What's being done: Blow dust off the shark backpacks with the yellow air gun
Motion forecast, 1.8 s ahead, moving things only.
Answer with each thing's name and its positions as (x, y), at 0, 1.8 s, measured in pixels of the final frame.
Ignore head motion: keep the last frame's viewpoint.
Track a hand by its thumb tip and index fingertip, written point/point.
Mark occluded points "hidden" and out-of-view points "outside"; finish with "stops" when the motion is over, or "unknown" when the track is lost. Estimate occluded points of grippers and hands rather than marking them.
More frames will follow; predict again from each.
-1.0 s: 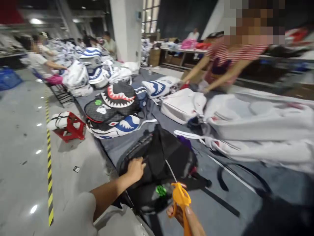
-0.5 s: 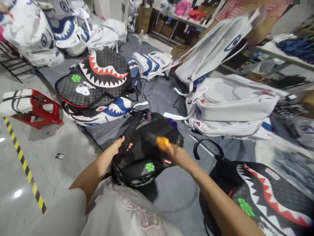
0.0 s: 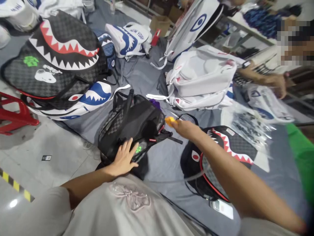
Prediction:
yellow air gun: (171, 122) (155, 163)
black checkered shark backpack: (132, 130) (144, 126)
left hand: (134, 157)/(136, 141) (121, 124)/(131, 132)
right hand: (170, 129)/(171, 134) (154, 167)/(154, 169)

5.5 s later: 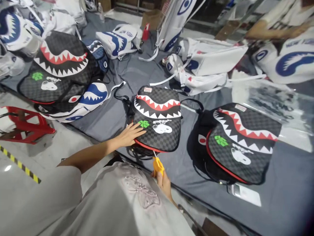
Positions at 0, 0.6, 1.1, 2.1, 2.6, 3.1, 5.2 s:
yellow air gun: (158, 166) (157, 163) (156, 160) (154, 142) (159, 143) (183, 149) hidden
black checkered shark backpack: (157, 120) (159, 120) (144, 113) (160, 114) (162, 113) (158, 114) hidden
left hand: (136, 140)/(146, 134) (176, 138)/(164, 138) (154, 108)/(144, 114) (156, 109)/(144, 115) (163, 116)/(149, 118) (162, 117)/(152, 121) (81, 100)/(69, 91)

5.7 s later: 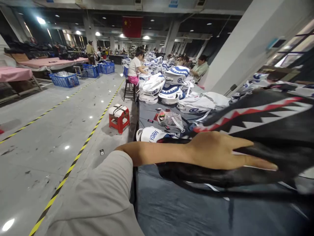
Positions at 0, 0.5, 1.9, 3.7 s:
black checkered shark backpack: (193, 178) outside outside outside

